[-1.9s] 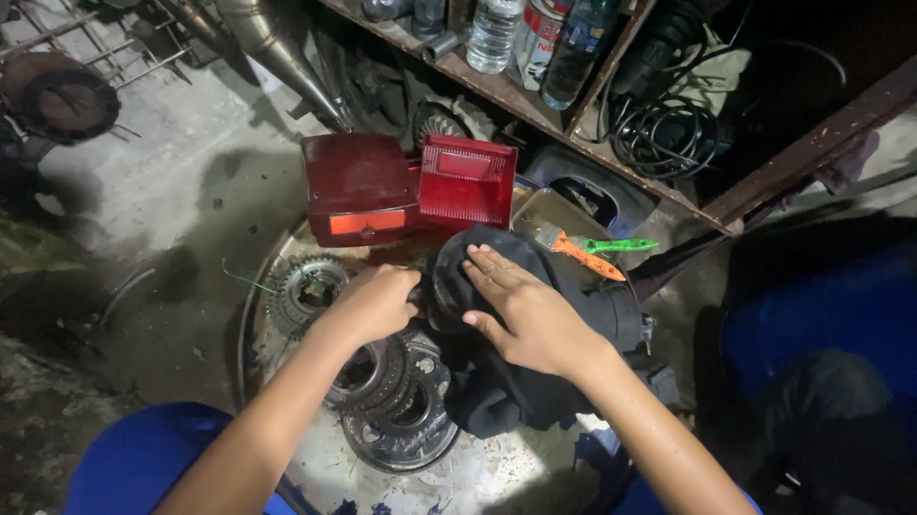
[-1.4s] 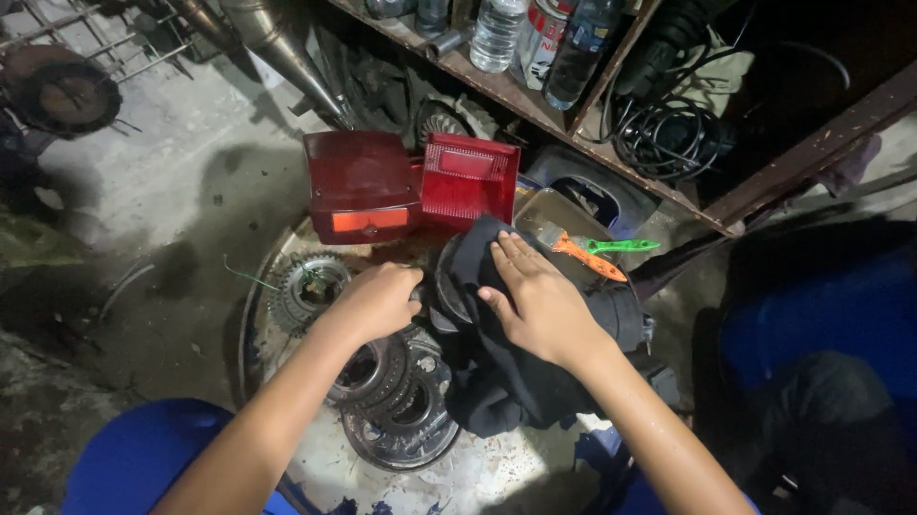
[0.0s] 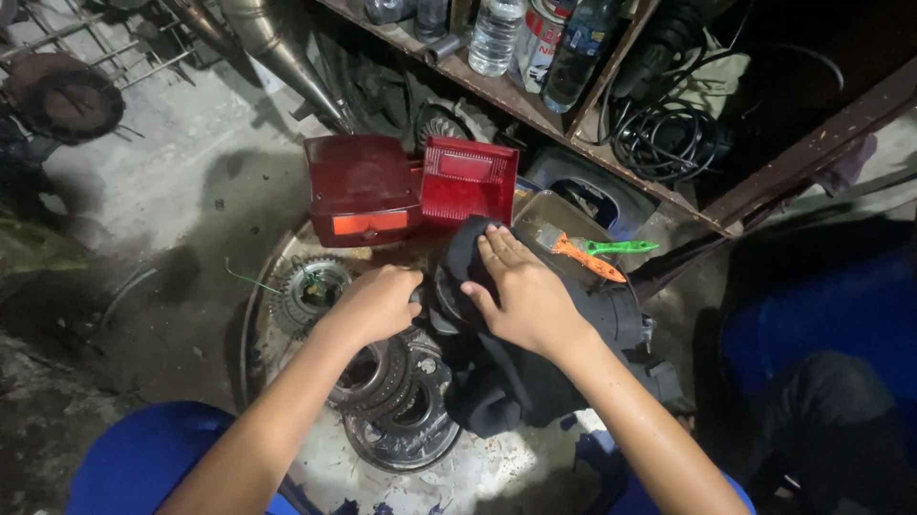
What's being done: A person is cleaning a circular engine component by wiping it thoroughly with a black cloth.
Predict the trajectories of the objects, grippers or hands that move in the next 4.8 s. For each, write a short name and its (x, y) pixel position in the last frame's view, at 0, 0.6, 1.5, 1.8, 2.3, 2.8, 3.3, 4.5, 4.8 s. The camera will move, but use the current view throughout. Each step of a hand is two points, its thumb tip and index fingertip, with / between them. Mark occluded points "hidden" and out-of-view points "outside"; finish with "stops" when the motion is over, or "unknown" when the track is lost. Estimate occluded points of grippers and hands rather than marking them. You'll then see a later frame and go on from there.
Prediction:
left hand: (417, 312)/(417, 290) (408, 314)/(411, 297) (417, 311)/(416, 295) (418, 311)/(417, 292) (413, 313)/(406, 306) (416, 310)/(417, 293) stops
right hand: (467, 288)/(482, 239) (452, 314)/(457, 260) (470, 294)/(477, 248) (458, 297)/(472, 246) (456, 322)/(459, 264) (478, 306)/(485, 261) (461, 297)/(474, 245) (473, 288)/(495, 244) (465, 280)/(487, 233)

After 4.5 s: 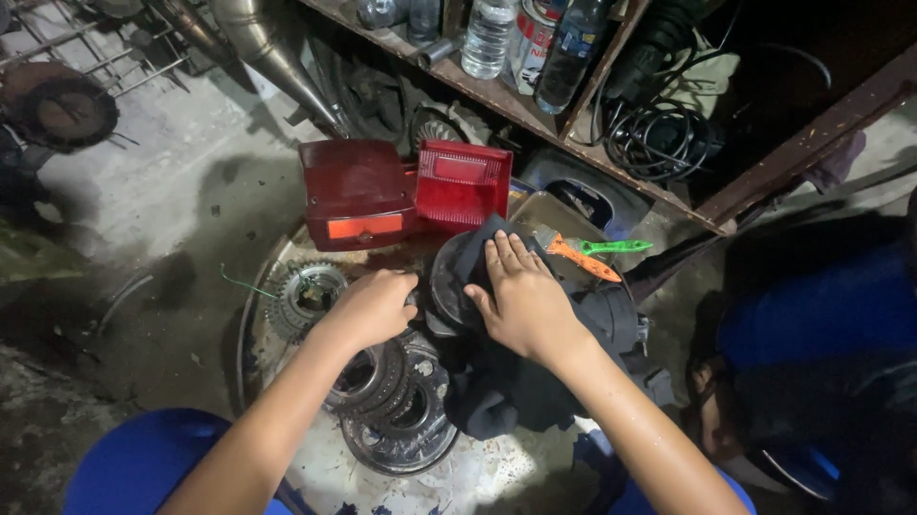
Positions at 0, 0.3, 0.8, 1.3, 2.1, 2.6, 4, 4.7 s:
right hand: (468, 288)/(490, 245) (460, 281)/(481, 234) (458, 306)/(467, 249) (481, 302)/(492, 256) (459, 290)/(477, 237) (466, 317)/(474, 258) (461, 312)/(473, 251) (483, 306)/(491, 262)

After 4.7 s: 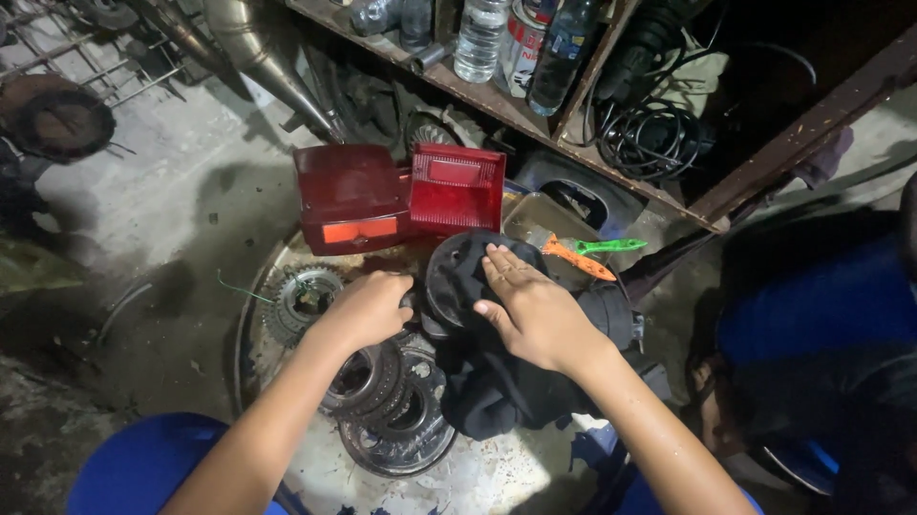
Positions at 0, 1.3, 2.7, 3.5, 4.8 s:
right hand: (477, 306)/(485, 262) (457, 313)/(469, 258) (443, 303)/(466, 248) (475, 321)/(484, 268) (455, 306)/(465, 253)

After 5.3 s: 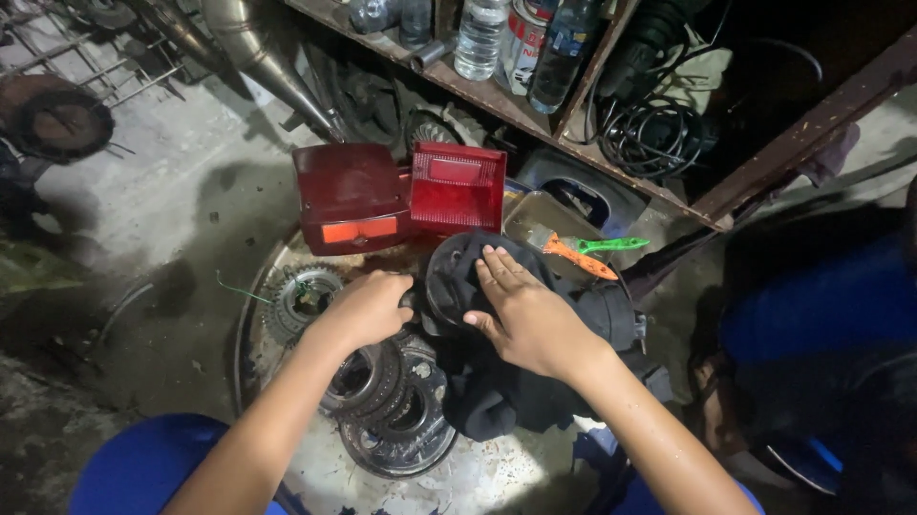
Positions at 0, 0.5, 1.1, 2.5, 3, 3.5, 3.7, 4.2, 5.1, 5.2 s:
right hand: (465, 316)/(480, 265) (466, 303)/(492, 259) (450, 296)/(469, 243) (468, 299)/(487, 247) (450, 301)/(470, 244) (456, 320)/(469, 260) (464, 325)/(476, 266) (477, 306)/(492, 257) (451, 312)/(468, 257) (452, 318)/(468, 262)

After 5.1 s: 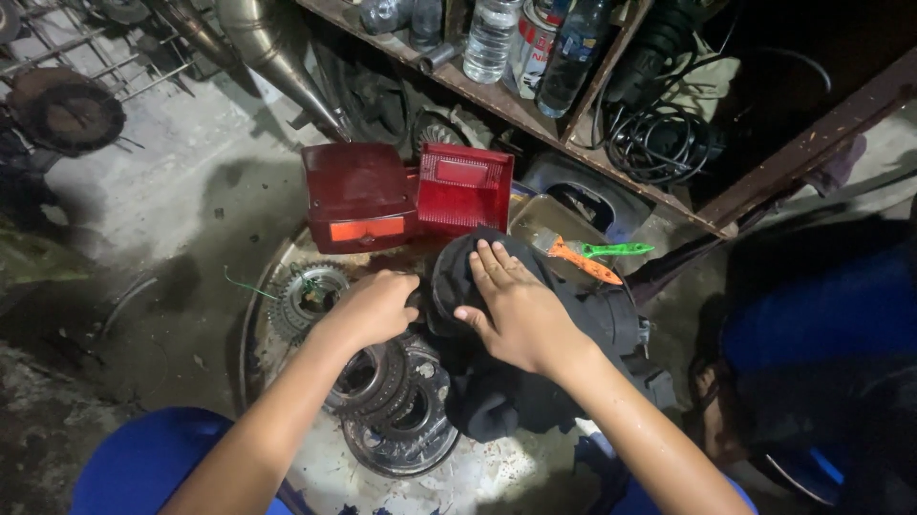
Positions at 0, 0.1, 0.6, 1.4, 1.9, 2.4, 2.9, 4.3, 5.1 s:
right hand: (457, 312)/(475, 257) (458, 318)/(475, 262) (471, 329)/(493, 268) (465, 305)/(483, 250) (469, 331)/(483, 270) (483, 323)/(505, 269) (470, 303)/(489, 250) (468, 308)/(487, 254) (480, 333)/(494, 276)

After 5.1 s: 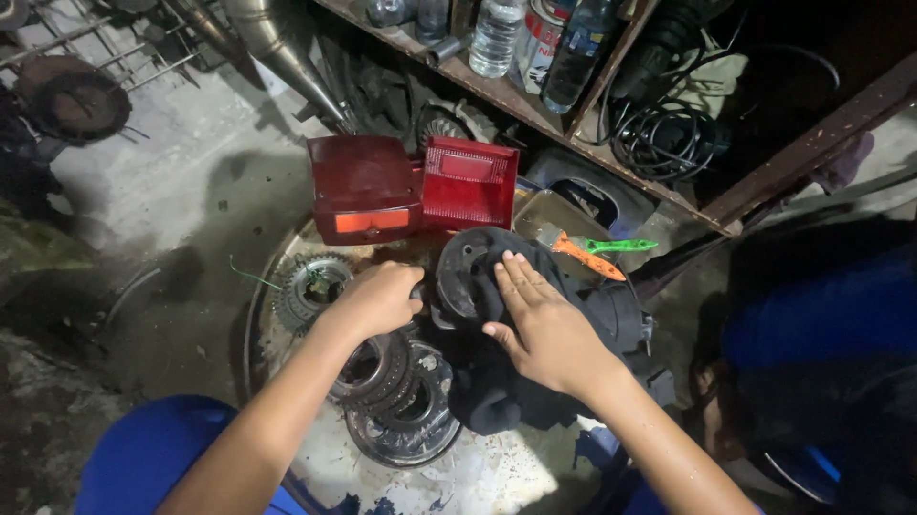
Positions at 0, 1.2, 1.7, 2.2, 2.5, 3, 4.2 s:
right hand: (484, 326)/(498, 269) (483, 331)/(496, 272) (483, 304)/(502, 252) (473, 303)/(489, 249) (480, 320)/(494, 266) (490, 312)/(509, 261) (470, 314)/(485, 258)

